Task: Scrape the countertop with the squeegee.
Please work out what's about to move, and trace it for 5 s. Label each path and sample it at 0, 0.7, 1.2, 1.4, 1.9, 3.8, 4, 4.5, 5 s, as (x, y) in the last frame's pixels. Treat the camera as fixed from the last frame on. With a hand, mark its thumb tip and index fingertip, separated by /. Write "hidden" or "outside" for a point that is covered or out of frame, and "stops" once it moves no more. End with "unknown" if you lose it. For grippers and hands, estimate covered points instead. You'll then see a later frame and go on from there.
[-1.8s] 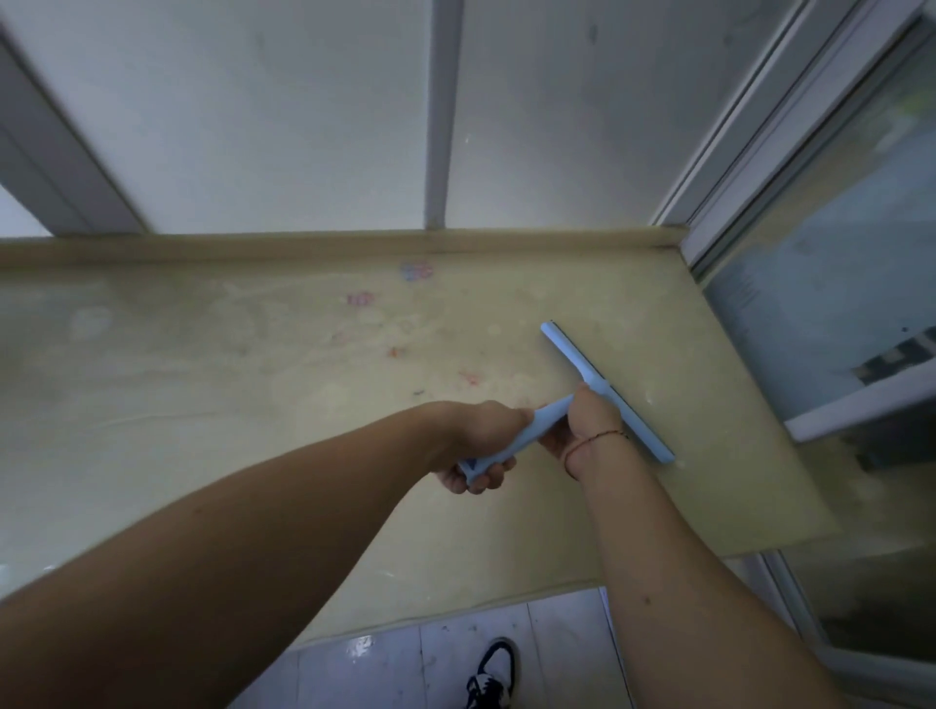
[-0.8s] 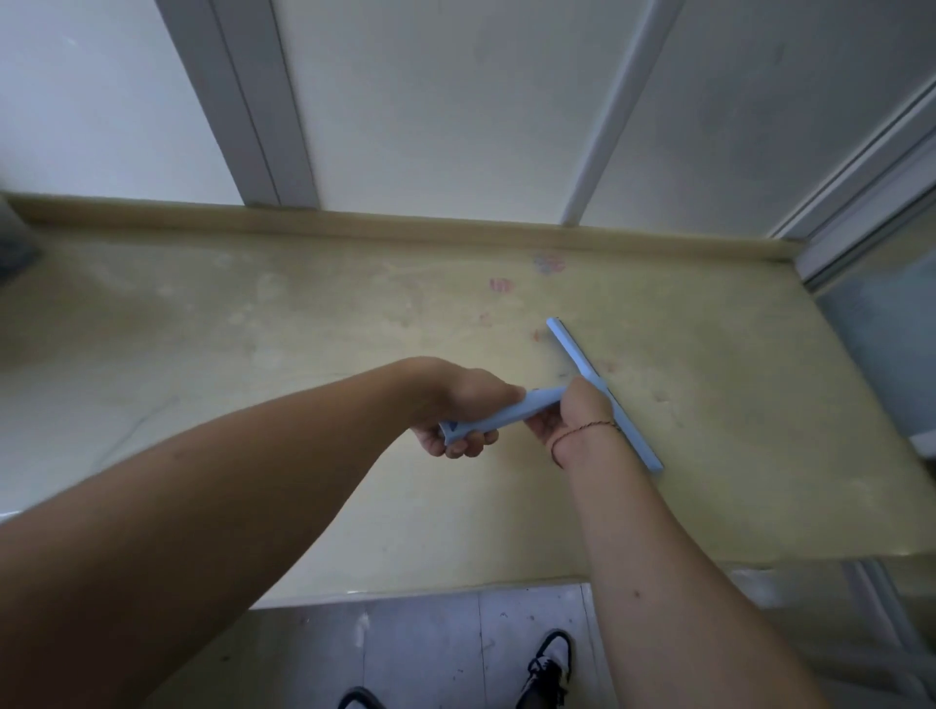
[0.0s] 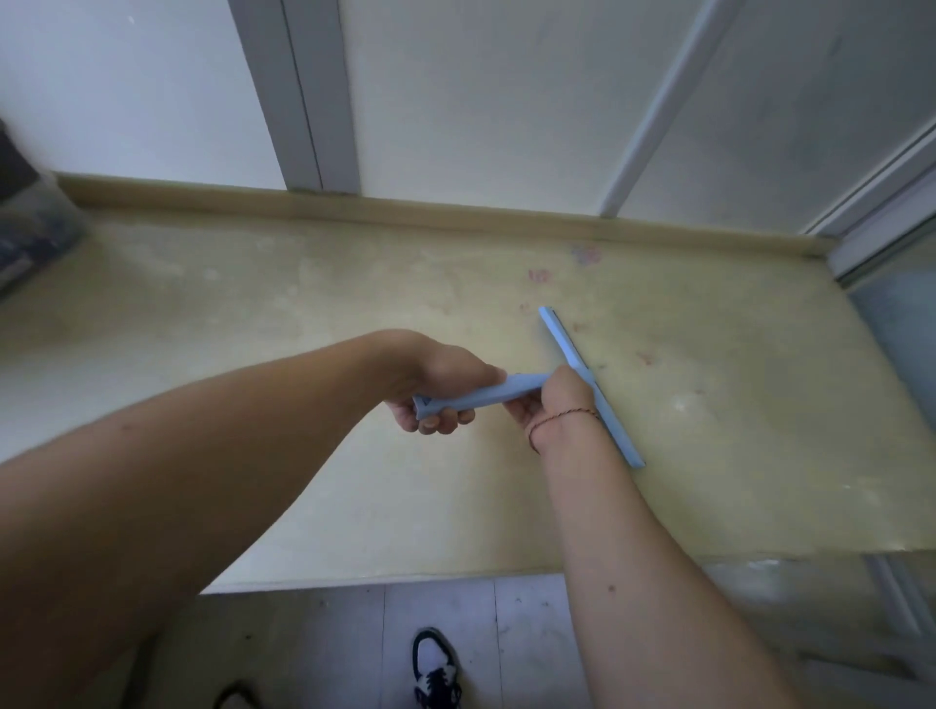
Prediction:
blue squeegee: (538, 382) (345, 387) (263, 393) (196, 399) outside outside outside outside (205, 590)
left hand: (500, 382)/(461, 414) (288, 391)/(230, 429) (206, 395)/(141, 438) (118, 409)/(43, 458) outside outside outside outside outside
right hand: (545, 372)/(521, 373) (381, 375)/(349, 381) (315, 373)/(276, 383) (248, 376)/(216, 390) (44, 401)/(25, 432) outside outside outside outside

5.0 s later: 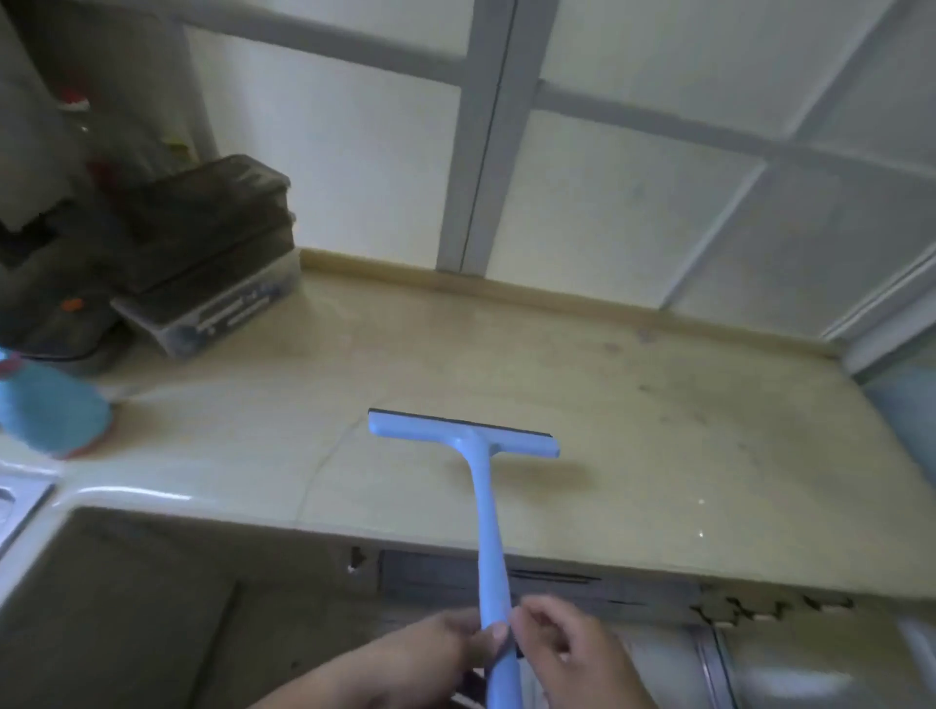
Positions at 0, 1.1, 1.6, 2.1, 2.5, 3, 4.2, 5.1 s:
blue squeegee: (483, 490) outside (898, 561) outside (873, 532) (897, 571) (703, 512) (571, 483)
left hand: (524, 619)/(537, 641) outside outside outside (856, 529)/(879, 548) (880, 563)/(903, 583) (690, 502)/(706, 523) (570, 479)/(581, 497)
right hand: (504, 611)/(505, 617) outside (830, 592)/(829, 613) outside (922, 614)/(934, 639) outside (738, 595)/(732, 626) (581, 570)/(568, 585)

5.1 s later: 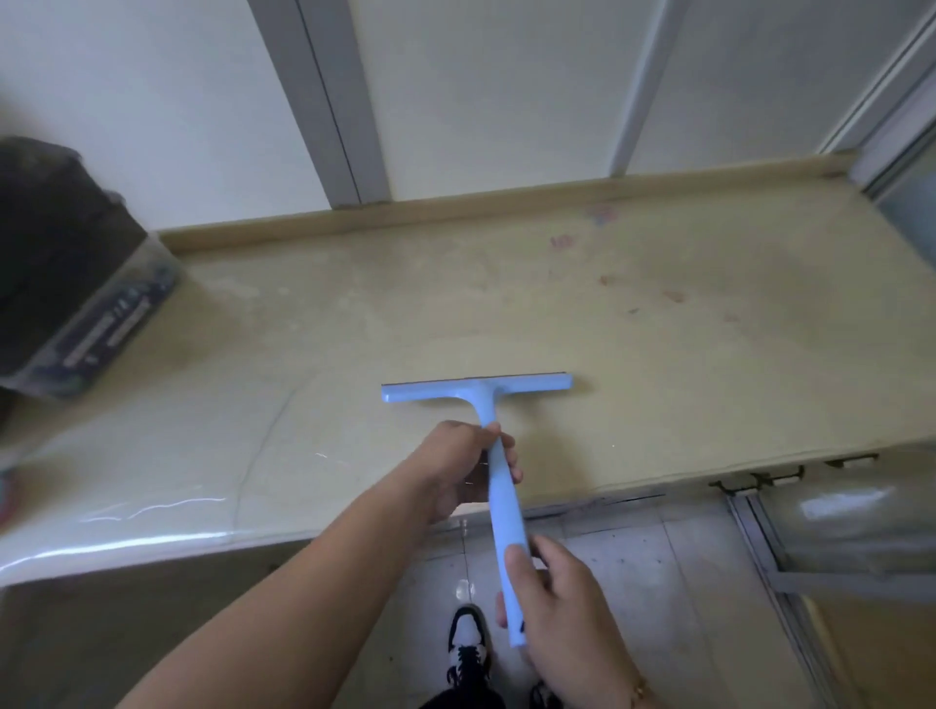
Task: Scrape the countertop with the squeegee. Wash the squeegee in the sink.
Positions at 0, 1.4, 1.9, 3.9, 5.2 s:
blue squeegee: (493, 436) (335, 504) (177, 495) hidden outside
left hand: (498, 427)/(513, 445) (346, 514)/(358, 539) (203, 485)/(212, 506) unknown
right hand: (508, 540)/(498, 558) (329, 669)/(299, 690) (132, 619)/(132, 636) unknown

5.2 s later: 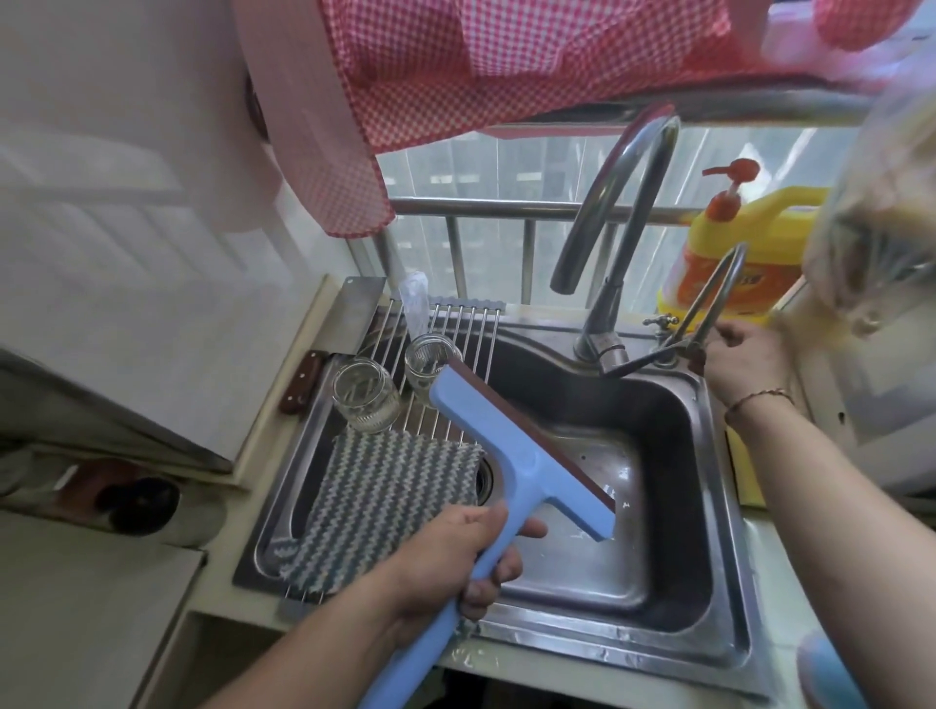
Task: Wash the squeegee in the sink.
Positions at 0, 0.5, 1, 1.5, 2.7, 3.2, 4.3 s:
blue squeegee: (512, 523) (530, 527) (521, 569) (524, 561) (440, 557) (431, 583) (541, 599)
left hand: (504, 505)/(539, 535) (525, 501)/(561, 537) (518, 542)/(550, 588) (520, 535)/(554, 577) (449, 566)/(459, 587) (448, 584)/(444, 580) (543, 611)/(558, 638)
right hand: (697, 324)/(692, 326) (704, 326)/(693, 326) (702, 328)/(692, 326) (646, 392)/(645, 372) (538, 521)/(536, 502) (542, 525)/(527, 523) (685, 534)/(680, 534)

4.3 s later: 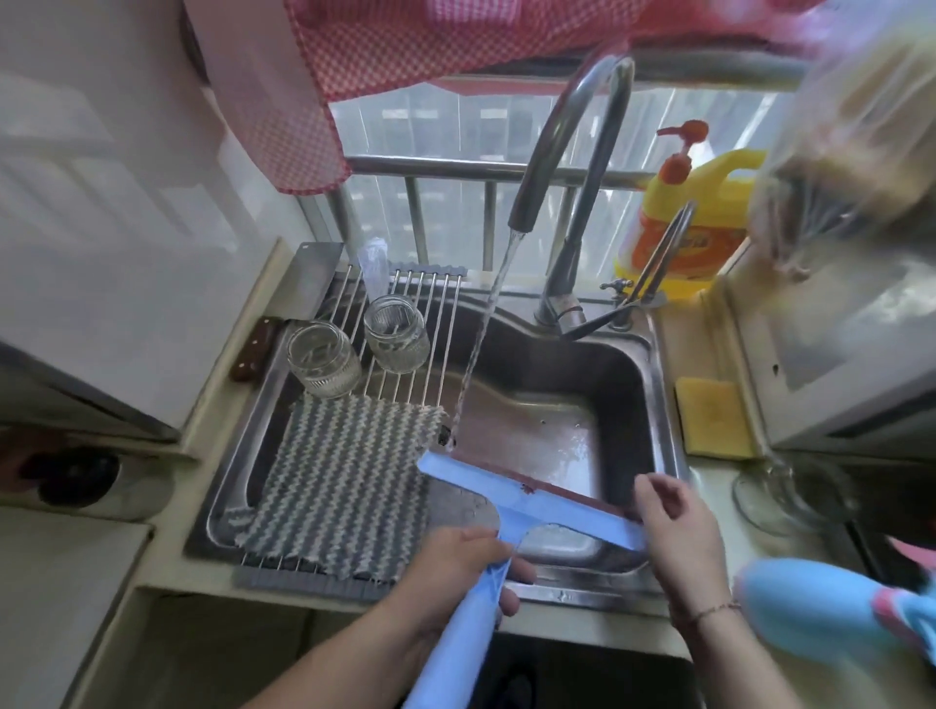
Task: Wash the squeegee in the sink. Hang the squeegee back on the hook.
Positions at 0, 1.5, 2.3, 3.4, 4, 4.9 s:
blue squeegee: (506, 544) (533, 579) (553, 577) outside hidden hidden
left hand: (508, 552)/(521, 575) (515, 539)/(529, 544) (534, 536)/(546, 544) outside unknown
right hand: (640, 477)/(636, 479) outside/(654, 671) outside/(674, 656) outside unknown

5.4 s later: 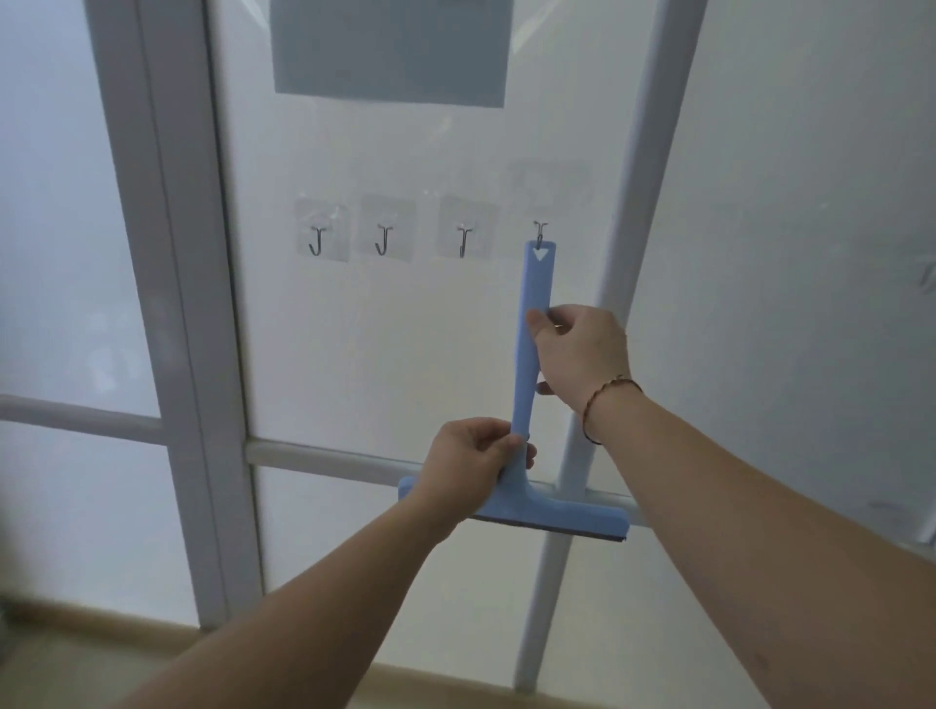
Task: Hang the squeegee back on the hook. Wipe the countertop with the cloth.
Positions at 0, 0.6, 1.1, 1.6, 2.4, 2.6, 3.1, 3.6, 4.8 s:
left hand: (515, 438)/(531, 448) (433, 613)/(422, 560) unknown
right hand: (530, 309)/(527, 327) (500, 615)/(496, 599) unknown

